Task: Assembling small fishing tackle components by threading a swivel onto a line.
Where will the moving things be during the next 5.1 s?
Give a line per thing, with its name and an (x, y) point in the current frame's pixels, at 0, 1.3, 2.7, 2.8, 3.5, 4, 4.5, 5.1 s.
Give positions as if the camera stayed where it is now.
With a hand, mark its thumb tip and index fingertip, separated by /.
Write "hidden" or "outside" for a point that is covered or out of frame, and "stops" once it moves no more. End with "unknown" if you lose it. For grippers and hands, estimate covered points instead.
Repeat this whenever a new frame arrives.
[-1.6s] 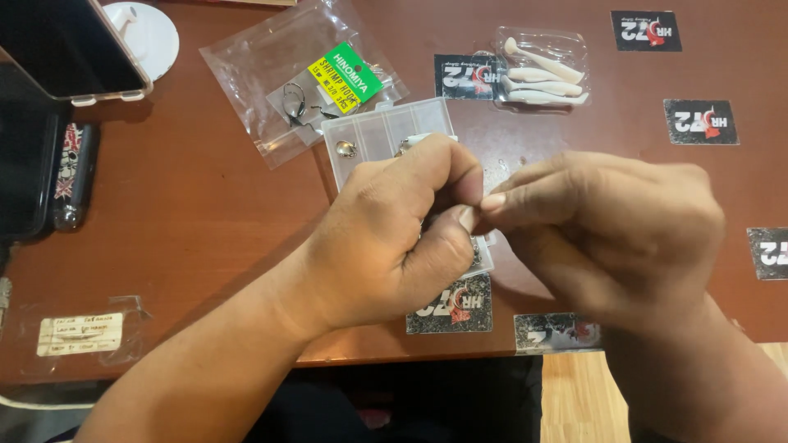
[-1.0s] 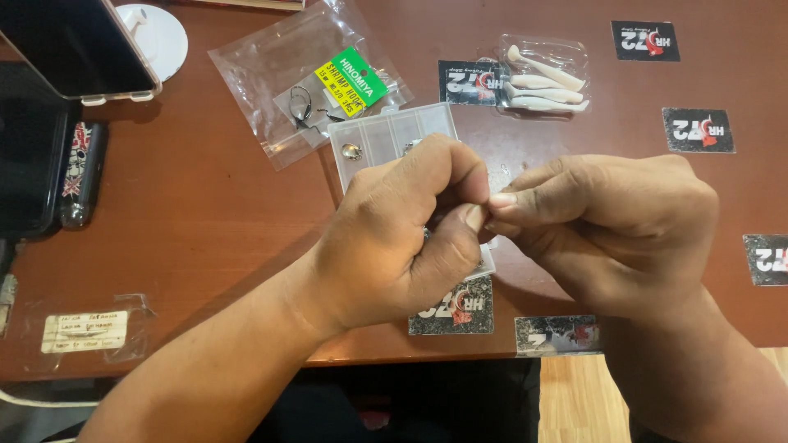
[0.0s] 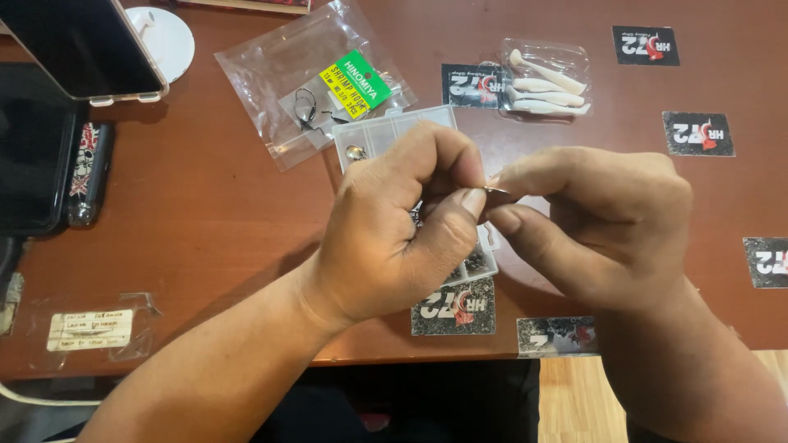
left hand: (470, 197)/(472, 194) (473, 201)/(466, 187) (463, 192)/(466, 187) (462, 193)/(464, 189) (456, 205)/(468, 194) (462, 207)/(478, 209) (464, 199)/(471, 194) (472, 198)/(480, 192)
right hand: (492, 209)/(500, 190) (493, 199)/(495, 188) (498, 182)/(505, 188) (497, 183)/(504, 190) (505, 185)/(497, 198) (505, 191)/(494, 195) (513, 223)/(498, 168) (515, 189)/(507, 197)

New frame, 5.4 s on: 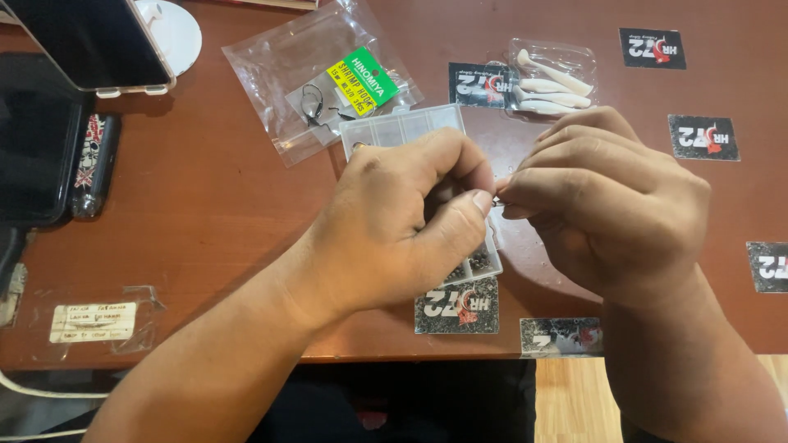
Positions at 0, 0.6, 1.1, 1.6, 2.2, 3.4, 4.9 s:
small gold spinner blade with swivel: (497, 202) hidden hidden hidden hidden (504, 189) (513, 172)
left hand: (476, 201)/(482, 203) (457, 202)/(463, 216) (458, 199)/(460, 223) (455, 196)/(459, 212) (476, 192)/(469, 210) (481, 191)/(491, 186) (488, 178)/(495, 170)
right hand: (528, 172)/(508, 205) (573, 194)/(511, 186) (600, 185)/(531, 189) (578, 176)/(528, 184) (530, 181)/(501, 183) (523, 189)/(515, 190) (522, 155)/(523, 191)

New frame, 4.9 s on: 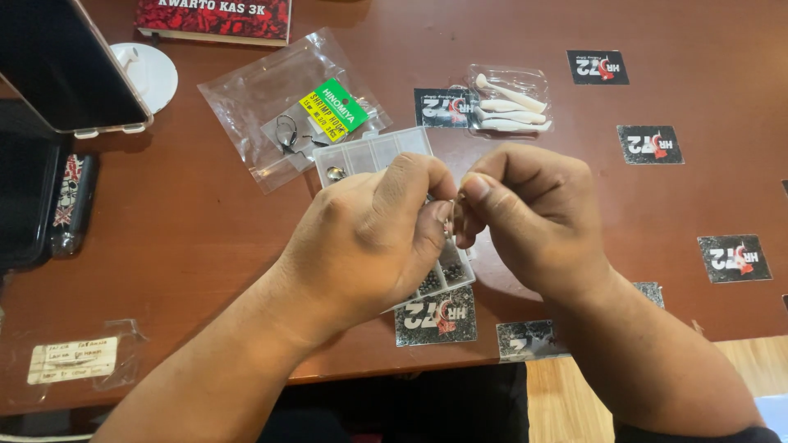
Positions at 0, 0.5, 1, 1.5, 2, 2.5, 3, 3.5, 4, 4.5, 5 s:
left hand: (437, 204)/(441, 197) (445, 196)/(444, 190) (444, 195)/(448, 188) (446, 200)/(453, 190) (446, 203)/(450, 191) (450, 204)/(448, 194) (449, 195)/(447, 188) (437, 195)/(448, 189) (441, 195)/(450, 187) (420, 216)/(436, 209) (418, 216)/(421, 212)
right hand: (467, 181)/(473, 213) (476, 185)/(459, 194) (477, 191)/(459, 186) (480, 194)/(461, 189) (477, 194)/(462, 189) (475, 198)/(457, 192) (464, 201)/(450, 190) (456, 203)/(444, 197) (453, 202)/(445, 196) (451, 201)/(448, 205) (456, 188)/(457, 208)

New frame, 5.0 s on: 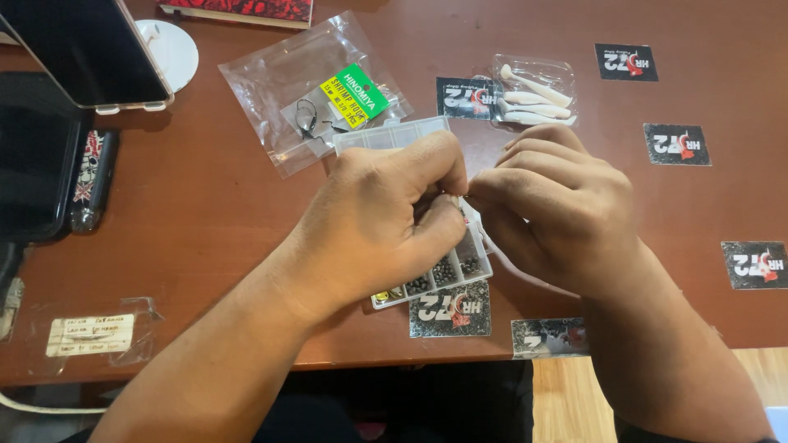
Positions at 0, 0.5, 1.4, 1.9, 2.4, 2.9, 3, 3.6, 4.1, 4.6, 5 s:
small gold spinner blade with swivel: (473, 183) (471, 185) (472, 178) (469, 181) (456, 191) (458, 185) (458, 189) (448, 188) (457, 169) (464, 168) (455, 184)
left hand: (438, 205)/(442, 201) (449, 197)/(459, 188) (453, 182)/(462, 186) (444, 191)/(453, 188) (437, 203)/(444, 193) (434, 194)/(445, 188) (435, 200)/(445, 197) (431, 194)/(422, 187) (445, 180)/(444, 177) (441, 178)/(440, 185) (431, 191)/(432, 184)
right hand: (478, 177)/(479, 198) (485, 177)/(488, 183) (485, 175)/(480, 184) (476, 185)/(472, 193) (469, 186)/(471, 192) (471, 181)/(474, 186) (473, 184)/(473, 193) (460, 186)/(460, 191) (472, 169)/(464, 170) (469, 175)/(473, 177) (466, 178)/(460, 171)

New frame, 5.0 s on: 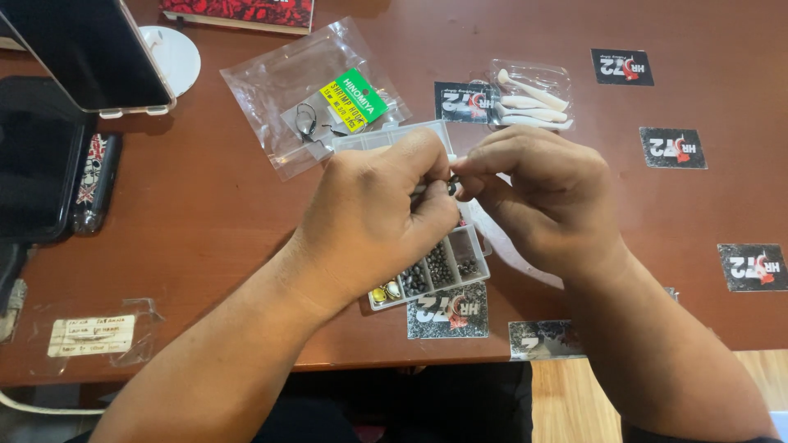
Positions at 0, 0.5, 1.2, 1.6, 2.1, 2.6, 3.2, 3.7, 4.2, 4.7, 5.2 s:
small gold spinner blade with swivel: (453, 186) (456, 192) (460, 185) (462, 181) (466, 172) (467, 170) (465, 182) (469, 182) (481, 179) (486, 182) (487, 185)
left hand: (429, 192)/(430, 185) (441, 190)/(446, 183) (444, 206)/(421, 192) (450, 185)/(444, 178) (457, 180)/(450, 173) (456, 177)/(448, 178) (430, 175)/(435, 191) (446, 190)/(443, 195) (448, 186)/(447, 188) (465, 189)/(461, 190) (471, 205)/(467, 193)
right hand: (463, 180)/(457, 173) (466, 186)/(470, 185) (455, 198)/(458, 195) (470, 181)/(466, 162) (476, 174)/(476, 159) (473, 176)/(474, 159) (467, 198)/(466, 170) (465, 185)/(469, 178) (486, 179)/(487, 186) (490, 187)/(493, 190) (485, 193)/(493, 198)

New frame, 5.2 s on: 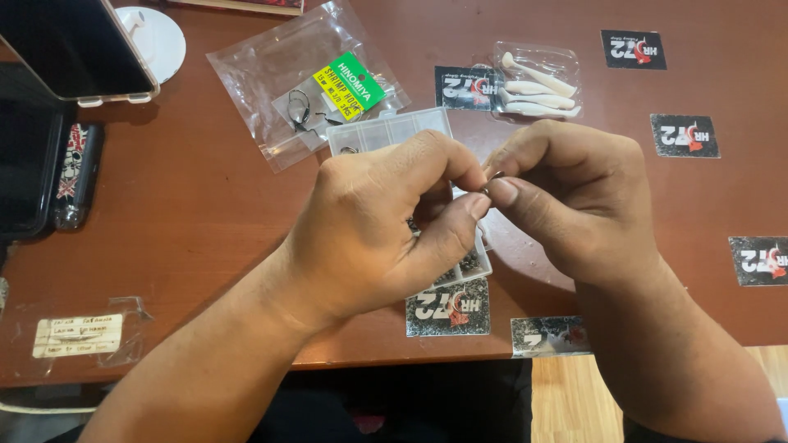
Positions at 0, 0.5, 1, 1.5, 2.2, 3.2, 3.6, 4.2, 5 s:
left hand: (476, 200)/(472, 187) (479, 197)/(467, 189) (447, 167)/(432, 176) (444, 168)/(431, 175) (448, 174)/(432, 179) (445, 178)/(432, 179) (448, 178)/(433, 182) (446, 177)/(429, 185) (448, 177)/(435, 184)
right hand: (491, 186)/(499, 192) (487, 185)/(495, 167) (503, 212)/(481, 213) (507, 219)/(478, 231) (500, 246)/(501, 257) (481, 221)/(493, 226) (491, 224)/(493, 221) (500, 227)/(513, 239) (469, 229)/(487, 228)

